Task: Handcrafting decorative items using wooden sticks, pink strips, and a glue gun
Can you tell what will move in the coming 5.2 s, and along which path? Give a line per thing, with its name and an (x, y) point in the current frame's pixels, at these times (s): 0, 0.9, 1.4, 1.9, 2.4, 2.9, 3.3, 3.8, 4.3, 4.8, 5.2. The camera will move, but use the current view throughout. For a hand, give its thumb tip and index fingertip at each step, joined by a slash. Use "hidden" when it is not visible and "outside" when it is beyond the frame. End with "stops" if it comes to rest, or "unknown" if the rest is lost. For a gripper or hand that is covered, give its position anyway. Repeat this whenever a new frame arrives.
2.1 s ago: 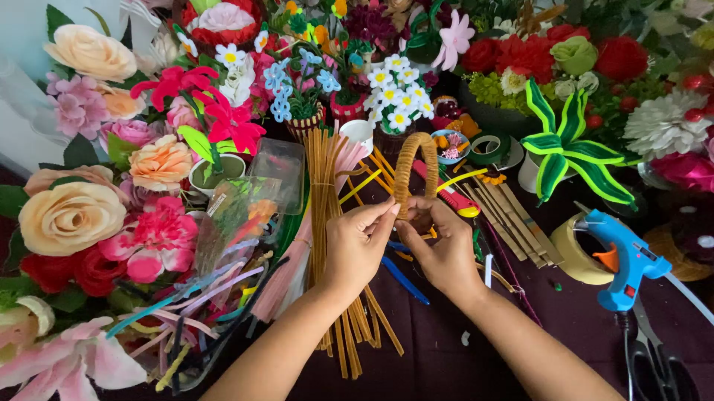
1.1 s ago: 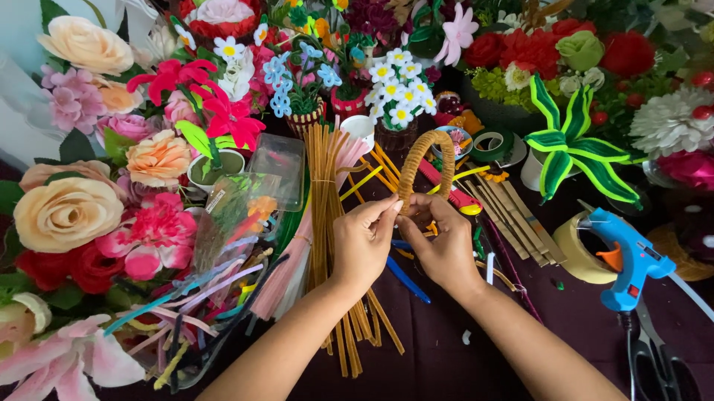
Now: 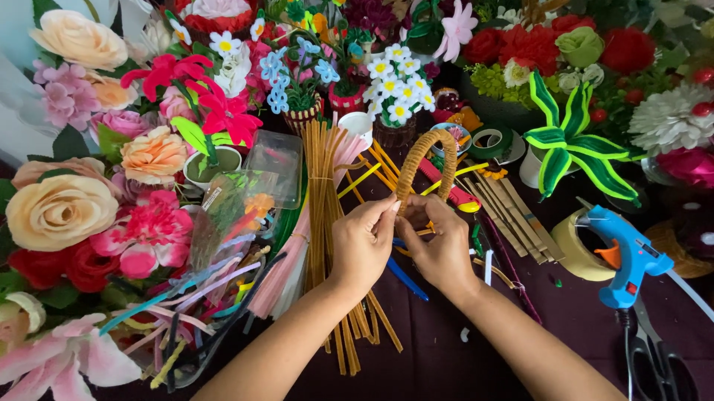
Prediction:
brown pipe-cleaner-wrapped arch handle: (436, 134) (437, 132) (438, 132) (440, 133) (438, 132) (436, 133) (435, 117) (430, 123) (413, 133) (438, 163) (457, 191)
left hand: (393, 204)/(397, 195) (393, 204)/(398, 197) (393, 206)/(398, 198) (393, 205)/(397, 197) (395, 205)/(398, 195) (394, 206)/(397, 197) (386, 199)/(387, 182) (366, 187)/(365, 172) (359, 185)/(358, 179) (365, 186)/(384, 182) (384, 197)/(398, 195)
right hand: (398, 215)/(405, 202) (397, 215)/(403, 201) (395, 215)/(403, 203) (397, 214)/(403, 205) (398, 215)/(404, 203) (397, 216)/(403, 202) (404, 207)/(417, 188) (477, 170)/(455, 171) (470, 176)/(452, 184) (446, 182)/(461, 144) (504, 158)/(495, 168)

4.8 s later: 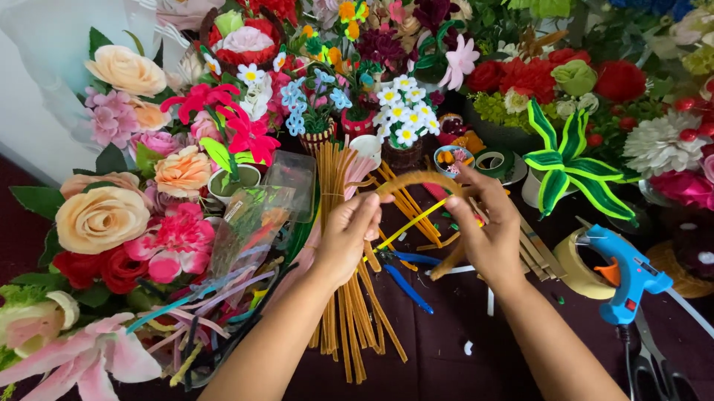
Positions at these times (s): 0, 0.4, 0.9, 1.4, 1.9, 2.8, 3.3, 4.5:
brown pipe-cleaner-wrapped arch handle: (441, 180) (459, 207) (463, 213) (463, 201) (452, 198) (446, 197) (452, 211) (407, 153)
left hand: (373, 201)/(391, 198) (391, 212)/(404, 210) (394, 218)/(407, 217) (383, 209)/(397, 211) (383, 201)/(391, 220) (381, 203)/(401, 208) (384, 204)/(397, 214) (388, 205)/(392, 188)
right hand: (448, 198)/(461, 163) (503, 177)/(494, 187) (504, 175)/(496, 185) (485, 179)/(470, 176) (451, 196)/(448, 182) (442, 205)/(444, 195) (455, 201)/(440, 213) (454, 203)/(433, 219)

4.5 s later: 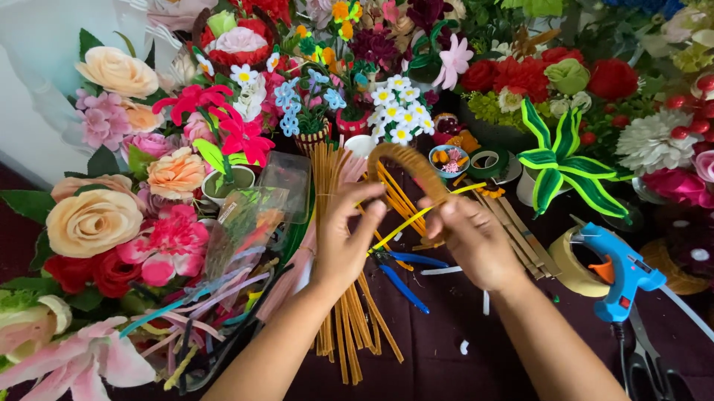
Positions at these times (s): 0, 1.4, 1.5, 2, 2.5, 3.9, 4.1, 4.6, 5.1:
brown pipe-cleaner-wrapped arch handle: (399, 153) (376, 175) (376, 174) (386, 173) (402, 171) (400, 164) (399, 163) (388, 166) (379, 174)
left hand: (380, 205)/(384, 188) (397, 224)/(401, 213) (396, 224)/(397, 212) (397, 230)/(398, 208) (408, 228)/(410, 207) (404, 227)/(411, 206) stops
right hand: (446, 202)/(426, 218) (403, 224)/(398, 224) (408, 225)/(402, 226) (408, 223)/(400, 222) (410, 230)/(407, 223) (407, 223)/(400, 223) stops

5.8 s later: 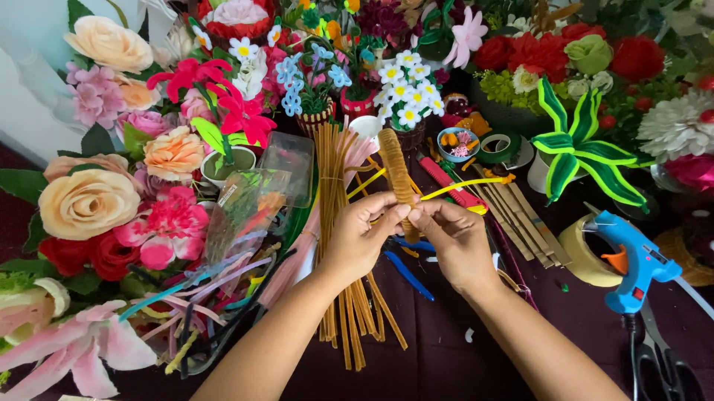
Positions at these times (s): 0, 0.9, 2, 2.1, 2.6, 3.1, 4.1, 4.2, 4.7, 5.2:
brown pipe-cleaner-wrapped arch handle: (389, 143) (413, 174) stops
bundle of brown pipe cleaners: (332, 203) (322, 239) (301, 228) (301, 229) (300, 233) (302, 236) (312, 189) stops
bundle of pink pipe cleaners: (357, 155) (357, 155) (336, 163) (334, 163) (337, 164) (338, 167) (347, 158) stops
single pink pipe cleaner: hidden hidden (390, 144) (392, 139) (385, 130) (377, 120) (412, 183) (416, 173) (431, 188) (404, 184)
left hand: (409, 207)/(417, 197) (335, 213)/(328, 183) (317, 214)/(315, 187) (314, 212)/(313, 190) (314, 215)/(322, 203) (318, 217)/(322, 213) (376, 219)/(390, 223) (360, 200)/(376, 200) (361, 195)/(372, 193) (364, 194)/(375, 194)
right hand: (401, 211)/(399, 214) (403, 233)/(411, 222) (343, 176)/(350, 180) (343, 176)/(346, 179) (359, 181)/(357, 183) (410, 110)/(399, 112) (453, 162)/(449, 155) (466, 161)/(462, 155) (501, 163)/(488, 125) (419, 189)/(402, 203)

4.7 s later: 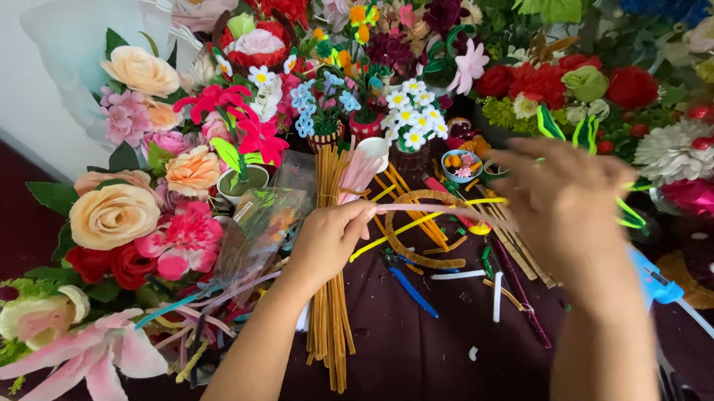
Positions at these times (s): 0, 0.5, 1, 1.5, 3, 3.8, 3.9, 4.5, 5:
single pink pipe cleaner: (435, 208) (410, 204) (451, 275) (423, 281) (458, 293) (440, 267) (454, 279) (390, 203) (427, 309)
left hand: (369, 214)/(379, 212) (372, 213)/(382, 213) (394, 197)/(397, 188) (394, 210)/(396, 196) (393, 218)/(391, 209) (397, 215)/(396, 207) (394, 211)/(393, 207) (393, 210)/(394, 204) (409, 236)/(411, 239)
right hand: (501, 187)/(489, 151) (424, 209)/(407, 222) (425, 200)/(407, 194) (398, 224)/(392, 191) (404, 221)/(393, 211) (410, 208)/(401, 207) (399, 215)/(393, 205) (398, 217)/(389, 203) (412, 223)/(394, 219)

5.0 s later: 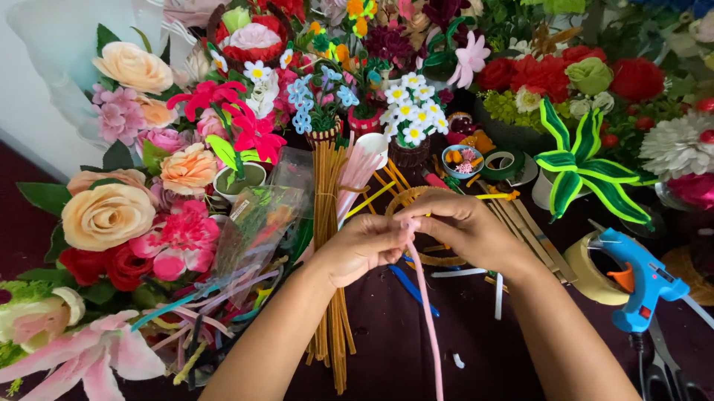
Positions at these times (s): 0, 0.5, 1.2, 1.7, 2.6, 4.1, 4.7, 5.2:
single pink pipe cleaner: (427, 310) (415, 315) (419, 313) (421, 315) (425, 286) (386, 276) (396, 267) (391, 268)
left hand: (408, 235)/(411, 238) (420, 246)/(420, 252) (419, 236)/(422, 239) (423, 239)/(420, 234) (396, 202)/(395, 197) (393, 215)/(392, 207) (393, 204)/(393, 196) (394, 203)/(394, 194)
right hand: (411, 222)/(393, 218) (419, 234)/(409, 233) (422, 228)/(415, 226) (409, 228)/(414, 230) (399, 215)/(391, 224) (398, 222)/(398, 203) (399, 200)/(397, 198) (395, 203)/(395, 200)

